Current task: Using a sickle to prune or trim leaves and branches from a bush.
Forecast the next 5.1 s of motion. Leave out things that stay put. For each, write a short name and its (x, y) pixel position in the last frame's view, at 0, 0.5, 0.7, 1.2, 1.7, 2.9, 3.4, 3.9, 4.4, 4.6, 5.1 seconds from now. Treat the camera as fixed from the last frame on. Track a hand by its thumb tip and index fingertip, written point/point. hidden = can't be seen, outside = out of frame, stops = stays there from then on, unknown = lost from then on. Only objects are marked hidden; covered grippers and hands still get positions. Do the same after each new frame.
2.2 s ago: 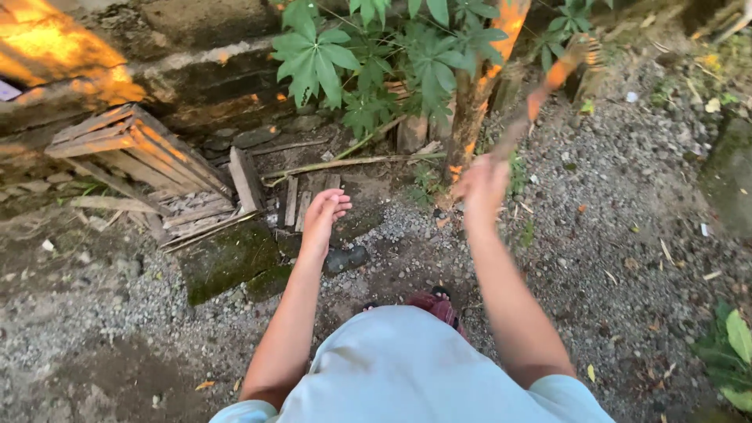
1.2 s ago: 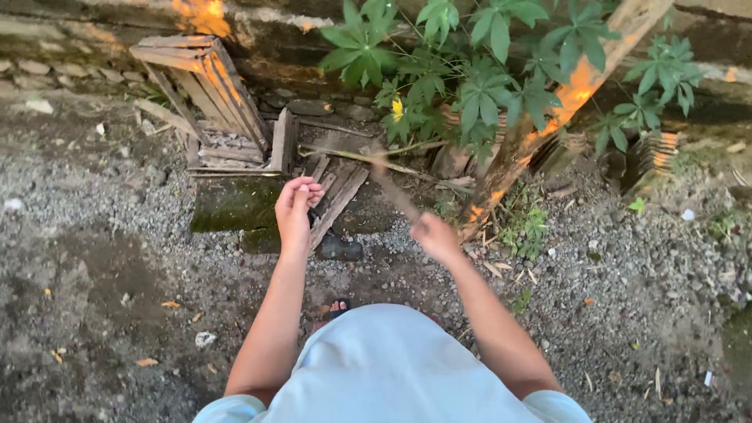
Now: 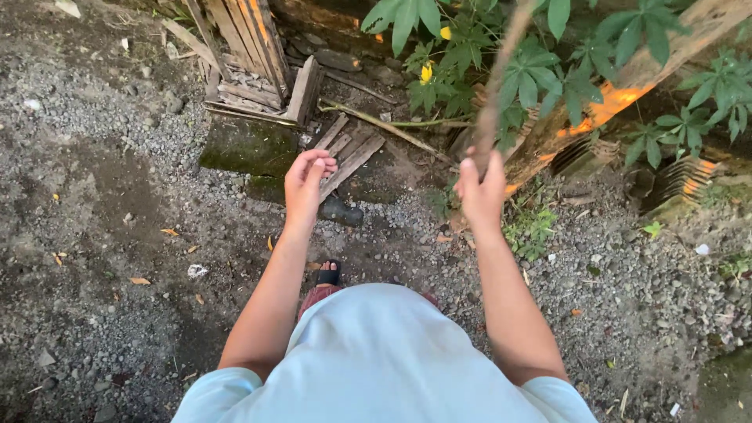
rusty sickle with wooden handle: (495, 88) (372, 154) (449, 86) (356, 138) (390, 95) (439, 75) (398, 109) (396, 148) (558, 132) (460, 190) (610, 145)
left hand: (321, 161)/(328, 154) (312, 147)/(319, 140) (299, 140)/(307, 134) (280, 124)/(288, 119) (264, 118)/(272, 113) (278, 122)/(285, 116) (301, 132)/(308, 126) (328, 141)/(334, 135) (385, 142)/(392, 137) (401, 145)/(407, 141) (429, 155)/(436, 151)
right hand: (460, 165)/(464, 156) (399, 216)/(408, 217) (429, 162)/(434, 154) (375, 202)/(383, 201) (378, 174)/(384, 175) (403, 145)/(410, 135) (403, 192)/(411, 182) (414, 207)/(419, 211) (510, 195)/(510, 201) (460, 247)/(465, 250) (552, 206)/(551, 210)

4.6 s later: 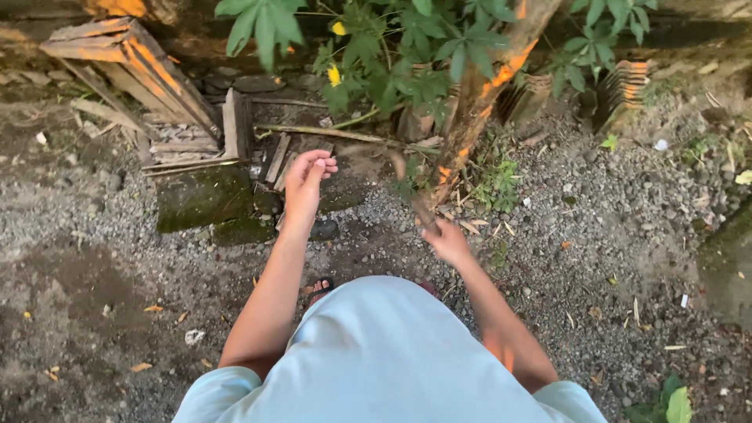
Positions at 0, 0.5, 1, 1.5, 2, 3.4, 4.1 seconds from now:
rusty sickle with wooden handle: (403, 179) (516, 94) (527, 93) (547, 29) (525, 5) (513, 4) (508, 7)
left hand: (321, 161)/(327, 155) (352, 162)/(358, 155) (362, 170)/(367, 164) (372, 149)/(378, 142) (356, 94)/(363, 89) (356, 69)/(364, 63) (354, 65)/(363, 59)
right hand: (422, 233)/(428, 234) (486, 169)/(487, 172) (503, 172)/(506, 167) (522, 88)/(528, 76) (495, 64)/(510, 50) (479, 65)/(491, 54) (477, 69)/(484, 61)

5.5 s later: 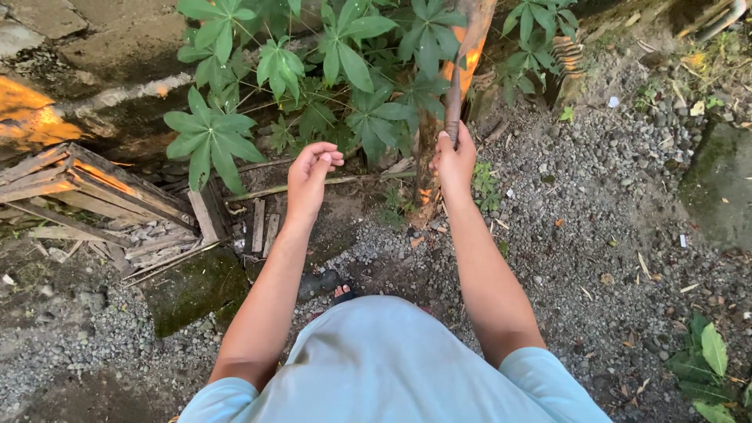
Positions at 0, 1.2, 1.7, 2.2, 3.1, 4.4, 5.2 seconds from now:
rusty sickle with wooden handle: (457, 66) (426, 61) (347, 115) (297, 115) (233, 106) (264, 107) (267, 117)
left hand: (327, 155)/(334, 147) (315, 165)/(321, 155) (305, 216)/(308, 205) (201, 197)/(194, 187) (197, 138)/(191, 124) (195, 146)/(194, 141) (244, 184)/(241, 177)
right hand: (441, 134)/(444, 119) (420, 143)/(429, 117) (384, 191)/(386, 153) (349, 168)/(337, 128) (297, 183)/(281, 145) (330, 172)/(316, 132) (314, 216)/(312, 182)

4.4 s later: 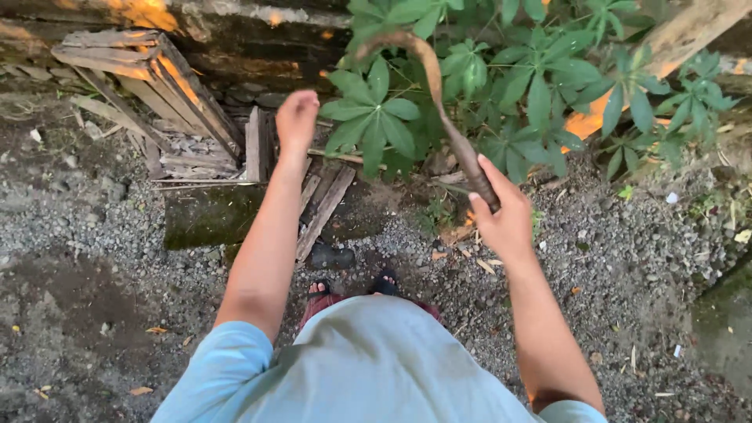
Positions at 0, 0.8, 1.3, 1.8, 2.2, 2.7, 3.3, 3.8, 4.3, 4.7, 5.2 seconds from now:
rusty sickle with wooden handle: (439, 106) (426, 111) (427, 115) (420, 120) (425, 119) (424, 118) (423, 117) (426, 117) (510, 159) (398, 223) (467, 188)
left hand: (315, 99)/(316, 93) (370, 166)/(368, 157) (363, 170)/(358, 165) (361, 172)/(357, 167) (364, 172)/(360, 167) (364, 173)/(359, 167) (363, 172)/(361, 168) (361, 170)/(358, 161) (331, 179)/(335, 161) (327, 192)/(334, 182) (358, 212)/(365, 204)
right hand: (472, 194)/(484, 154) (427, 224)/(443, 194) (415, 223)/(435, 193) (416, 225)/(433, 196) (421, 227)/(439, 195) (419, 222)/(437, 192) (418, 220)/(438, 188) (417, 224)/(438, 191) (447, 239)/(476, 220) (400, 288)/(405, 278) (452, 249)/(468, 236)

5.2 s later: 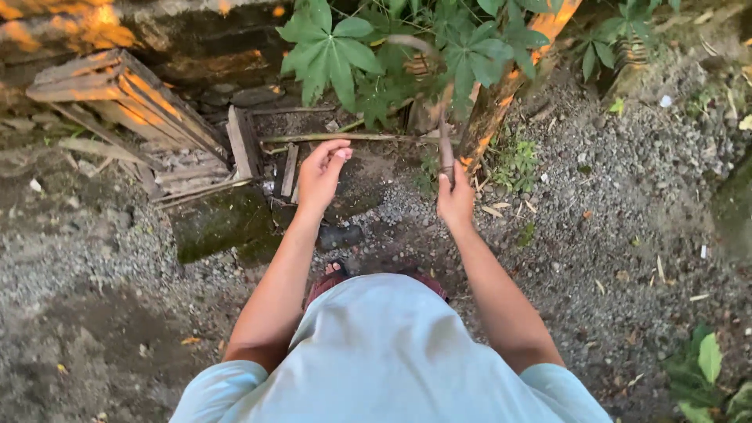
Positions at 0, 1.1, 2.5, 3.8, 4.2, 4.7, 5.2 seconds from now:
rusty sickle with wooden handle: (443, 112) (429, 148) (524, 120) (563, 133) (446, 237) (465, 206) (593, 148)
left hand: (342, 153)/(346, 143) (361, 196)/(362, 186) (306, 176)/(311, 167) (373, 182)/(380, 173) (414, 181)/(421, 172) (403, 182)/(409, 174) (363, 181)/(369, 173)
right hand: (443, 174)/(456, 159) (458, 200)/(461, 179) (480, 192)/(480, 190) (524, 207)/(525, 194) (463, 264)/(464, 258) (467, 234)/(470, 237) (537, 190)/(534, 184)

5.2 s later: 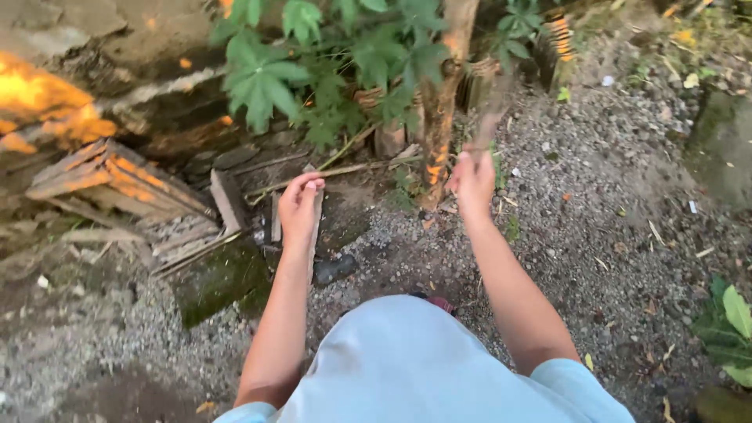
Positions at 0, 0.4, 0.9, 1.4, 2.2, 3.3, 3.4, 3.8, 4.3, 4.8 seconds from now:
rusty sickle with wooden handle: (493, 108) (355, 187) (337, 204) (361, 111) (335, 203) (448, 44) (432, 70) (409, 121) (385, 208) (404, 159)
left hand: (312, 183)/(316, 175) (283, 192)/(286, 183) (269, 201)/(270, 191) (262, 204)/(264, 193) (268, 208)/(270, 197) (297, 178)/(299, 168) (300, 176)/(303, 166) (299, 170)/(302, 161) (312, 170)/(317, 162) (315, 174)/(319, 165)
right hand: (461, 156)/(459, 152) (396, 231)/(401, 223) (379, 239)/(381, 229) (379, 180)/(383, 178) (383, 227)/(381, 223) (440, 136)/(442, 126) (431, 150)/(434, 148) (434, 191)/(435, 185) (420, 251)/(421, 248) (427, 204)/(427, 202)

